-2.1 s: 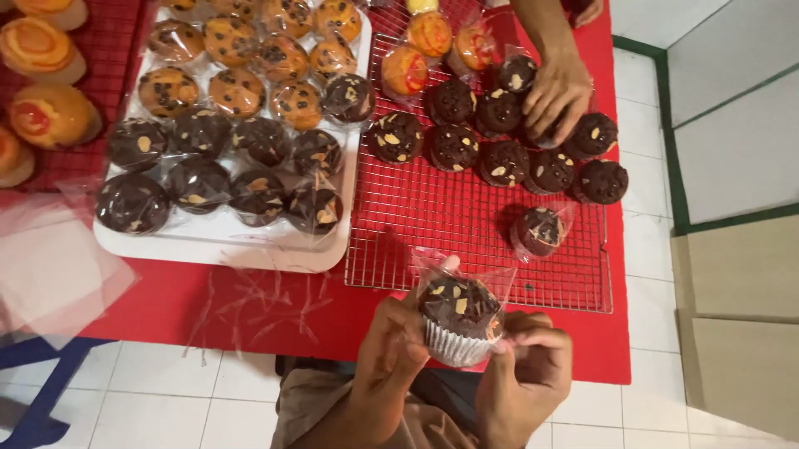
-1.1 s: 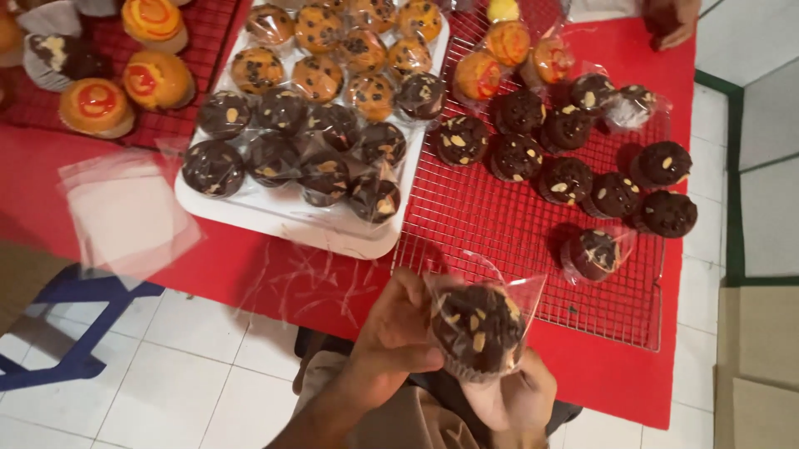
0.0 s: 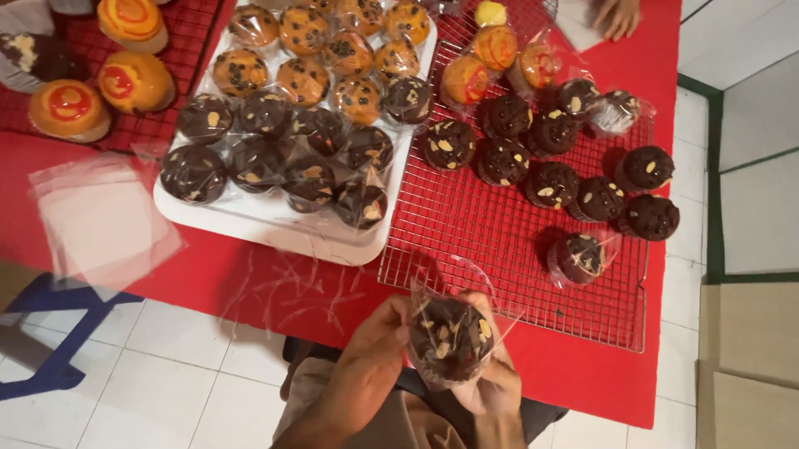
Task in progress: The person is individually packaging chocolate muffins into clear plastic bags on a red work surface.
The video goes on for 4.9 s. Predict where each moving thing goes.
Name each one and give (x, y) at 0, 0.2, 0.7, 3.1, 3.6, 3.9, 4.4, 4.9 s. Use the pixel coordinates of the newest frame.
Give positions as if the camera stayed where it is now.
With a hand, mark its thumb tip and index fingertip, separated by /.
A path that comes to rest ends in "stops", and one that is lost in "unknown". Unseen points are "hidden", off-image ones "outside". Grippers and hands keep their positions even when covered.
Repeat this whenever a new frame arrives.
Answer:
bagged chocolate almond muffin: (449, 339) (465, 341) (464, 330) (591, 254) (629, 278) stops
clear plastic bag: hidden hidden hidden hidden hidden (92, 211) (94, 214) (257, 293)
left hand: (407, 331)/(406, 335) (425, 332)/(413, 328) (402, 319)/(393, 322) unknown
right hand: (470, 358)/(461, 296) (478, 358)/(473, 295) (478, 360)/(473, 292) (577, 267)/(620, 245) (607, 294)/(682, 269) unknown

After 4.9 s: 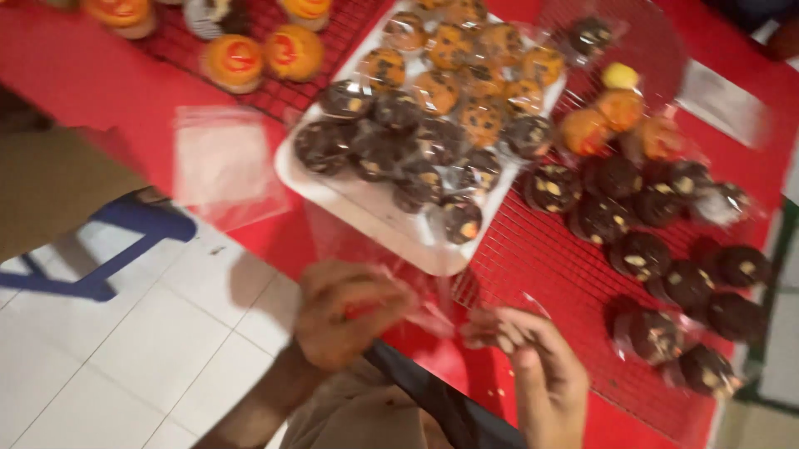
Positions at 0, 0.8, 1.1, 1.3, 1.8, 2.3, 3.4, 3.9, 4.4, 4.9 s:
clear plastic bag: (378, 274) (562, 352) (536, 351) (565, 359) (575, 341) (554, 343) (546, 353) (529, 365) (534, 363) (536, 356)
left hand: (404, 310)/(413, 298) (546, 353)/(562, 356) (539, 339)/(557, 357) (565, 363)/(593, 343) (589, 383)/(610, 346) (564, 391)/(581, 347) (542, 370)/(584, 333) (544, 348)/(578, 371) (548, 328)/(585, 357) (550, 336)/(583, 363)
right hand: (523, 352)/(498, 312) (565, 394)/(566, 395) (534, 409)/(536, 406) (535, 411)/(535, 395) (580, 420)/(560, 387) (574, 395)/(548, 357) (607, 435)/(562, 367) (609, 423)/(580, 353) (603, 411)/(557, 343) (609, 408)/(551, 336)

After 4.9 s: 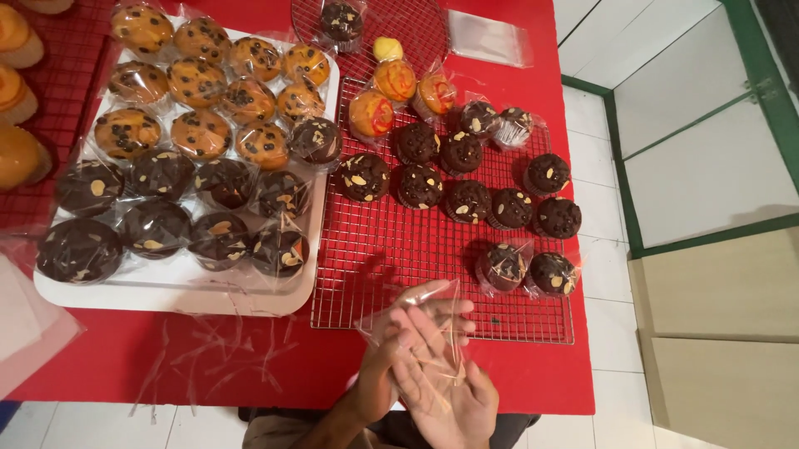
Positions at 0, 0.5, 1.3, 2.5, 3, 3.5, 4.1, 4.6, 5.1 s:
dark chocolate muffin: (557, 218) (557, 218) (557, 218) (557, 220) (584, 219) (644, 350) (463, 377) (470, 377) (497, 375)
clear plastic bag: (416, 334) (413, 324) (378, 283) (354, 283) (354, 279) (384, 276) (400, 284) (431, 284) (450, 277)
left hand: (435, 303)/(465, 314) (411, 312)/(445, 273) (330, 252)/(375, 221) (293, 248)/(350, 209) (291, 244)/(349, 203) (323, 231)/(382, 194) (362, 257)/(427, 208) (406, 298)/(450, 225) (450, 354)/(417, 270)
right hand: (471, 357)/(412, 313) (473, 361)/(421, 306) (537, 382)/(517, 358) (548, 245)/(559, 209) (574, 235)/(582, 217) (655, 389)/(634, 332) (451, 403)/(480, 335) (451, 403)/(515, 313) (472, 391)/(525, 329)

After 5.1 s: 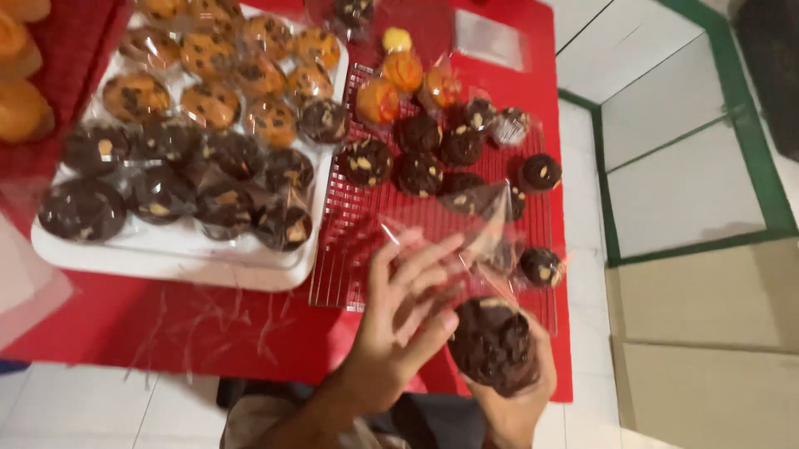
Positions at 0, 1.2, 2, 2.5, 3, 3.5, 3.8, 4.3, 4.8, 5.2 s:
dark chocolate muffin: (492, 343) (522, 354) (528, 336) (540, 338) (551, 345) (554, 351) (562, 346) (580, 356) (597, 373) (560, 364)
clear plastic bag: (456, 247) (531, 266) (540, 259) (546, 254) (556, 245) (565, 253) (587, 266) (641, 306) (660, 333) (605, 315)
left hand: (452, 318)/(424, 240) (485, 312)/(497, 297) (506, 327)/(504, 330) (512, 319)/(521, 315) (500, 293)/(526, 293) (545, 299)/(540, 297) (551, 320)/(543, 325) (551, 347)/(563, 358) (531, 322)/(527, 287) (587, 363)/(602, 307)
right hand: (463, 366)/(515, 311) (474, 365)/(552, 334) (483, 344)/(561, 320) (503, 368)/(574, 356) (523, 380)/(592, 358) (518, 376)/(596, 367) (531, 378)/(594, 354) (551, 385)/(602, 341) (564, 413)/(621, 359) (541, 400)/(584, 339)

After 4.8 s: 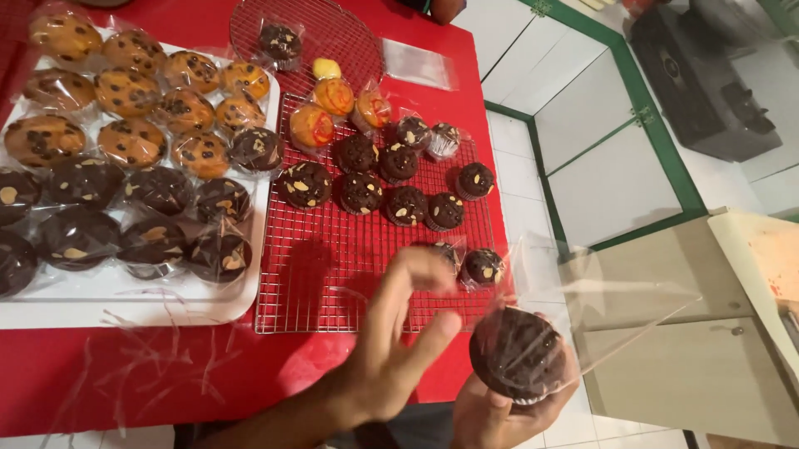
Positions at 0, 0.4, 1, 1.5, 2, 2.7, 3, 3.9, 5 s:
dark chocolate muffin: (517, 355) (485, 352) (457, 331) (457, 327) (457, 326) (507, 330) (511, 339) (451, 331) (460, 334)
clear plastic bag: (574, 312) (526, 302) (478, 295) (466, 282) (460, 280) (529, 286) (533, 293) (436, 293) (449, 298)
left hand: (451, 316)/(450, 285) (507, 347)/(520, 295) (479, 343)/(466, 272) (484, 348)/(452, 261) (482, 351)/(462, 275) (448, 340)/(443, 335) (437, 381)/(441, 297) (483, 352)/(454, 275) (503, 359)/(481, 293)
right hand: (497, 400)/(550, 342) (480, 391)/(520, 329) (470, 346)/(475, 315) (470, 342)/(476, 315) (464, 347)/(484, 320) (497, 367)/(519, 320) (492, 373)/(536, 337) (485, 347)/(488, 339) (452, 339)/(496, 348)

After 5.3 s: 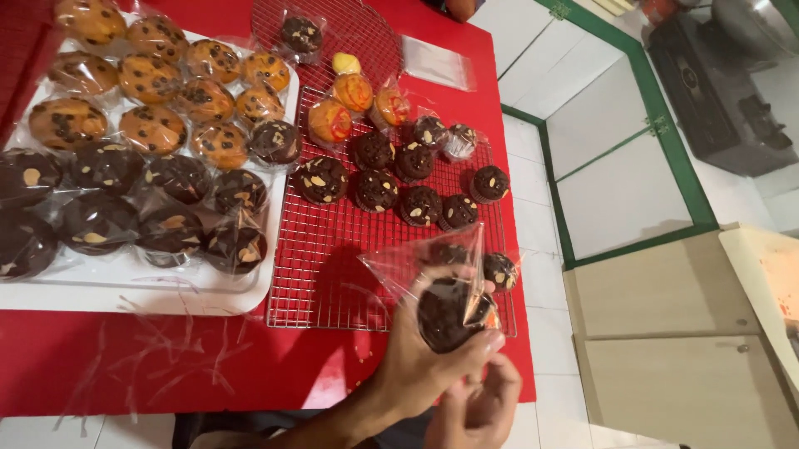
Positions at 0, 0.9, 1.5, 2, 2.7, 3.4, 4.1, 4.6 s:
dark chocolate muffin: (454, 316) (456, 329) (452, 337) (457, 337) (440, 345) (423, 338) (427, 341) (430, 340)
clear plastic bag: (439, 281) (453, 312) (444, 323) (446, 323) (433, 334) (418, 326) (425, 328) (425, 326)
left hand: (498, 340)/(479, 285) (494, 377)/(470, 286) (492, 368)/(463, 292) (499, 363)/(473, 297) (485, 371)/(457, 301) (472, 376)/(441, 294) (474, 377)/(449, 303) (486, 372)/(453, 296)
right hand: (458, 377)/(492, 354) (480, 362)/(459, 333) (481, 361)/(474, 325) (487, 367)/(470, 337) (497, 356)/(447, 344) (464, 354)/(436, 355) (455, 365)/(437, 332) (440, 378)/(435, 350)

